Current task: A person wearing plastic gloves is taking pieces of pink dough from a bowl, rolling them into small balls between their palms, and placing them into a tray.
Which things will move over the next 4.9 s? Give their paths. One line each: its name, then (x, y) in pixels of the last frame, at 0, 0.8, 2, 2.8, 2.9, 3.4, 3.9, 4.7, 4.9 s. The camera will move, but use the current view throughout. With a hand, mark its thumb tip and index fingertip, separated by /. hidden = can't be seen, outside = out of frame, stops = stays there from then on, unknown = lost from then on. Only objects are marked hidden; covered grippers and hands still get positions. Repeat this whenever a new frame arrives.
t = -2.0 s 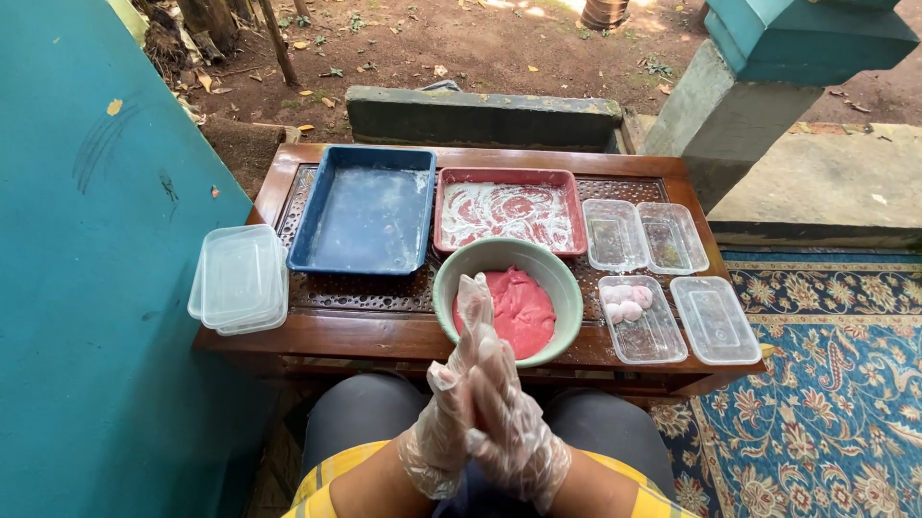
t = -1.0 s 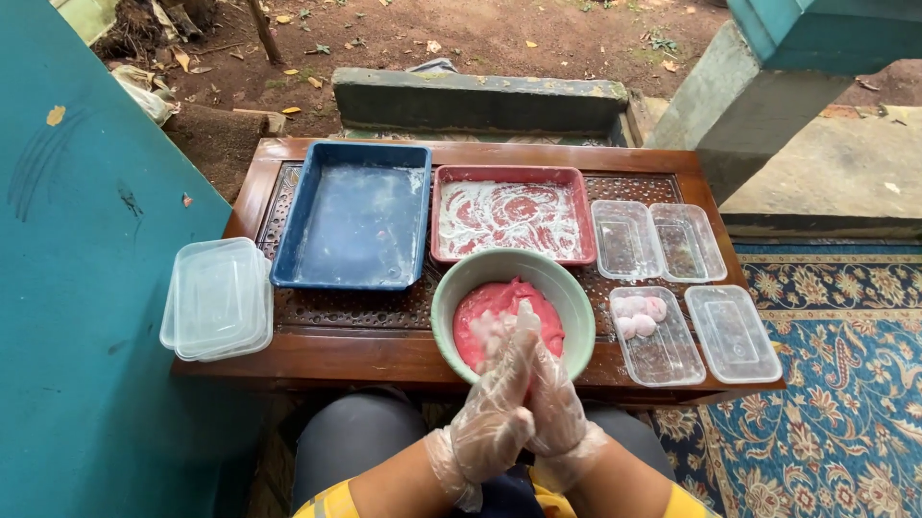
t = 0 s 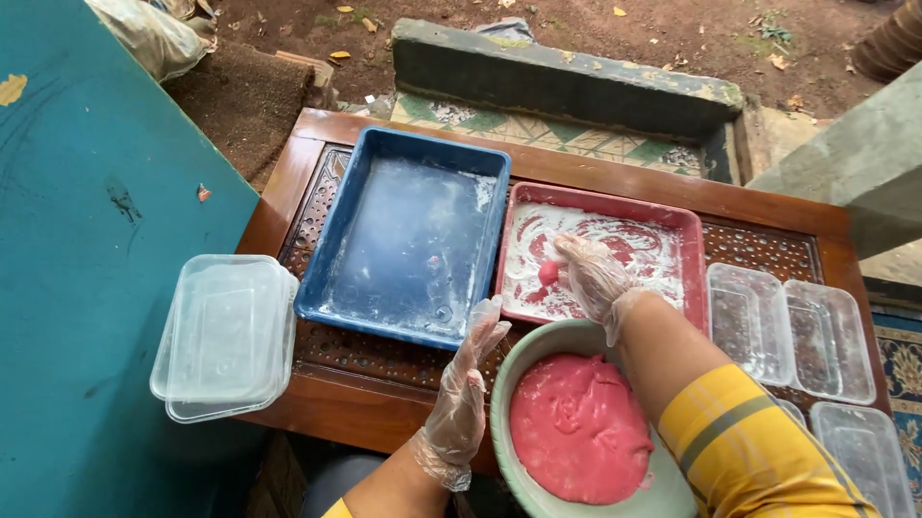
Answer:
small pink dough ball: (549, 272) (558, 254) (514, 250) (528, 233) (528, 233) (559, 250) (569, 263) (558, 243) (550, 257)
left hand: (472, 378)/(491, 318) (464, 361)/(486, 309) (496, 353)/(533, 320) (501, 352)/(534, 318) (502, 351)/(535, 318) (502, 353)/(535, 321) (504, 352)/(535, 322) (511, 349)/(538, 320) (512, 349)/(539, 320)
right hand: (557, 242)/(555, 239) (553, 254)/(546, 258) (509, 257)/(513, 250) (558, 217)/(553, 225) (557, 220)/(539, 215) (590, 250)/(565, 258) (562, 260)/(579, 279) (561, 268)/(557, 250) (565, 280)/(546, 251)

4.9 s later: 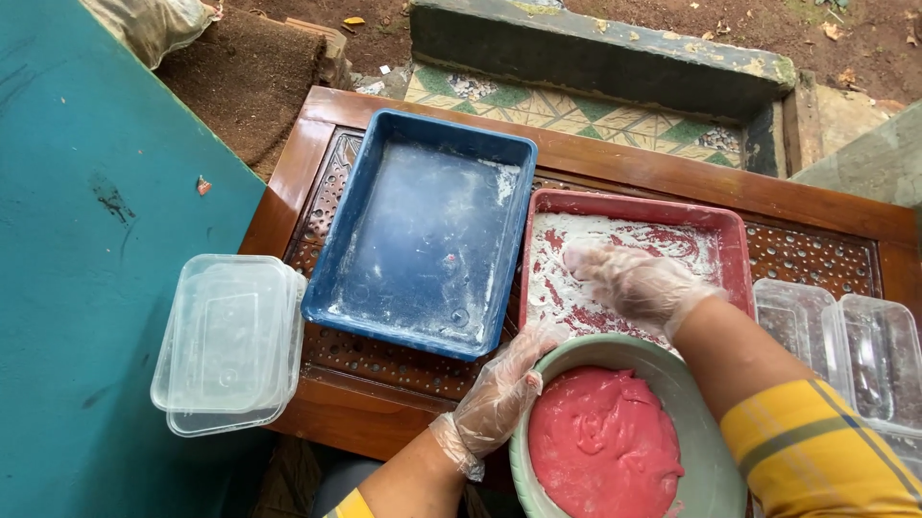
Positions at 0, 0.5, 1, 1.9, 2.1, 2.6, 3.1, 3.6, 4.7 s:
small pink dough ball: (578, 260) hidden hidden (599, 256) (606, 258) (602, 257) (711, 279) (873, 484) (800, 465)
left hand: (535, 376)/(565, 337) (534, 377)/(565, 340) (535, 376)/(568, 341) (542, 381)/(563, 336) (543, 381)/(565, 335) (546, 381)/(566, 336) (559, 383)/(576, 340) (734, 502)/(750, 445) (755, 480)/(757, 445)
right hand: (593, 286)/(573, 252) (564, 290)/(547, 259) (567, 296)/(557, 249) (606, 252)/(608, 271) (595, 257)/(606, 250) (598, 253)/(609, 260) (710, 282)/(705, 279) (874, 483)/(874, 467) (805, 500)/(807, 501)

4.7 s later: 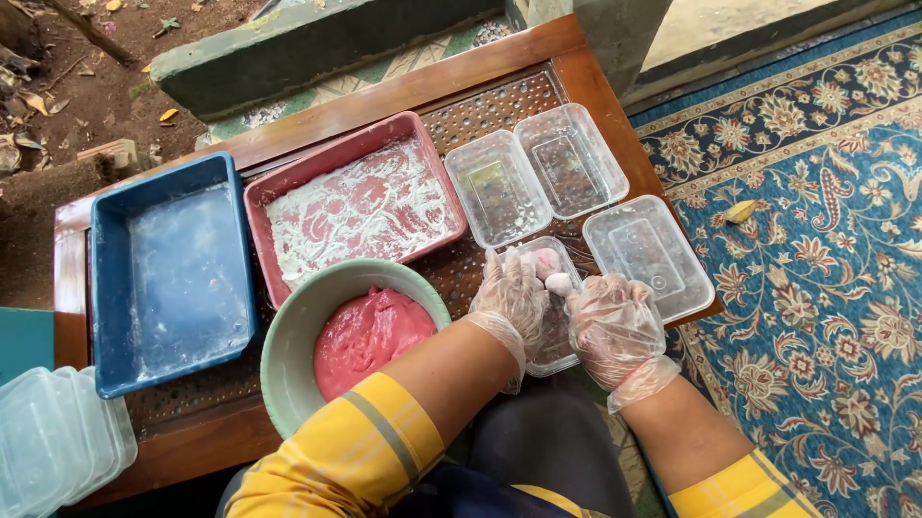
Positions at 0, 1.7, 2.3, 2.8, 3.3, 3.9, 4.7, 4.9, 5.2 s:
left hand: (542, 315)/(541, 285) (535, 385)/(535, 363) (543, 389)/(542, 354) (478, 390)/(486, 357) (332, 406)/(333, 371) (378, 384)/(369, 330) (393, 372)/(405, 350) (394, 363)/(407, 350) (394, 364)/(404, 351)
right hand: (569, 309)/(576, 308) (553, 286)/(550, 258) (523, 324)/(497, 288) (578, 272)/(579, 267) (562, 297)/(572, 302) (414, 318)/(421, 315) (437, 322)/(432, 306) (420, 343)/(422, 328) (443, 329)/(442, 316)

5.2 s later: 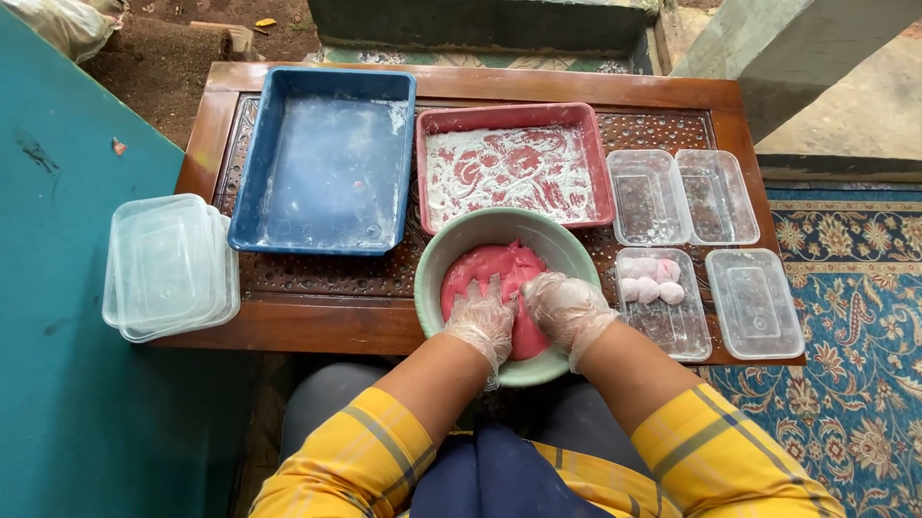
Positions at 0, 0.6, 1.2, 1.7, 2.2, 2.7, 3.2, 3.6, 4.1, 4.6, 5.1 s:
stretchy piece of pink dough: (529, 296) (584, 289) (550, 289) (571, 286) (565, 296) (544, 352) (563, 416) (506, 431) (513, 459) (529, 469) (501, 449)
left hand: (522, 311)/(521, 305) (526, 317)/(526, 311) (524, 317)/(528, 288) (477, 214)/(502, 214) (579, 319)/(571, 256) (547, 345)/(555, 313) (489, 402)/(504, 350) (508, 433)/(514, 432) (532, 483)/(518, 508) (498, 478)/(507, 494) (519, 453)/(511, 476)
right hand: (537, 302)/(537, 292) (582, 295)/(569, 285) (552, 297)/(553, 287) (583, 285)/(581, 285) (630, 323)/(581, 278) (540, 390)/(558, 332) (551, 423)/(551, 420) (529, 431)/(523, 391) (510, 453)/(512, 447) (571, 463)/(570, 454) (499, 484)/(515, 410)

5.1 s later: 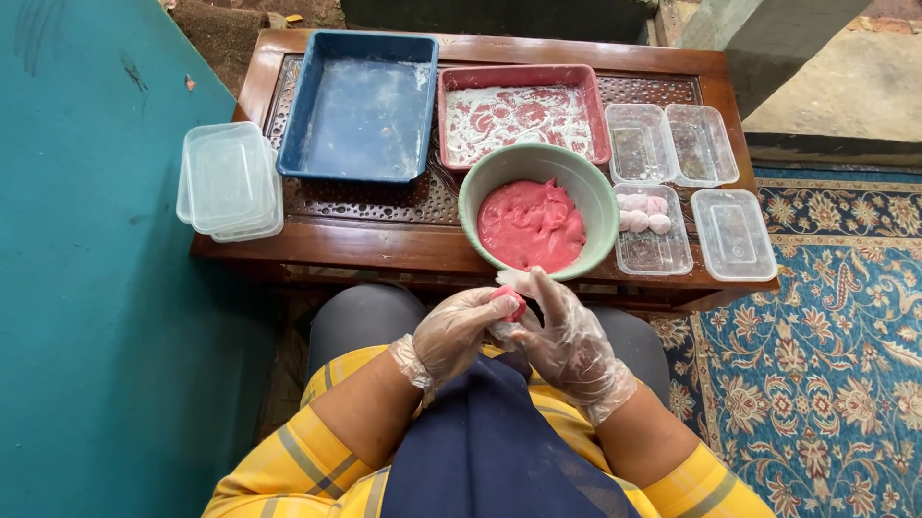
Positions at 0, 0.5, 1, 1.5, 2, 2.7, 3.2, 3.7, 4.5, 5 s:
stretchy piece of pink dough: (509, 302) (525, 325) (535, 306) (515, 315) (532, 323) (512, 320) (518, 324) (548, 310) (512, 319) (539, 310)
left hand: (523, 297)/(517, 316) (524, 304)/(520, 336) (511, 287)/(519, 319) (522, 300)/(525, 318) (518, 319)/(518, 332) (531, 323)/(534, 325) (528, 323)/(526, 331) (511, 302)/(519, 317) (532, 326)/(527, 337) (512, 308)/(519, 314)
right hand: (506, 339)/(521, 275) (522, 330)/(519, 322) (538, 314)/(547, 286) (507, 353)/(516, 283) (545, 326)/(534, 316) (499, 329)/(493, 289) (514, 344)/(515, 315) (568, 317)/(571, 302) (520, 333)/(517, 326) (579, 317)/(573, 311)

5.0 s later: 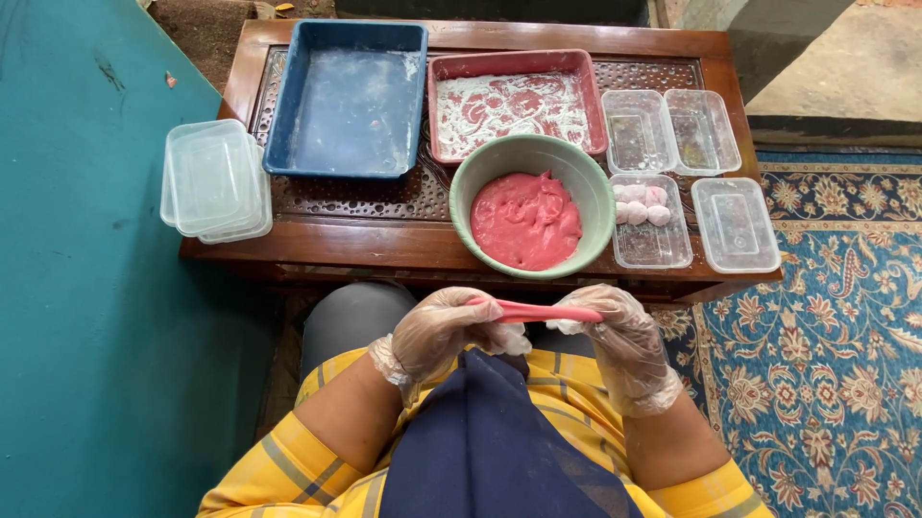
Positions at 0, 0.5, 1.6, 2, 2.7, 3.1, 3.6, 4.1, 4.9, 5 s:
stretchy piece of pink dough: (532, 311) (506, 309) (523, 320) (512, 321) (542, 315) (517, 322) (517, 318) (534, 318) (509, 321) (508, 321)
left hand: (503, 310)/(510, 316) (527, 316)/(526, 323) (518, 303)/(532, 316) (528, 320)/(509, 341) (502, 303)/(512, 316) (531, 324)/(533, 330) (518, 314)/(515, 331) (495, 306)/(501, 318) (527, 314)/(530, 324) (528, 323)/(526, 336)
right hand: (573, 318)/(567, 311) (494, 348)/(497, 276) (522, 326)/(513, 303) (504, 348)/(499, 300) (582, 320)/(580, 317) (496, 324)/(494, 310) (516, 326)/(509, 311) (557, 329)/(563, 322) (488, 347)/(503, 296) (501, 342)/(507, 314)

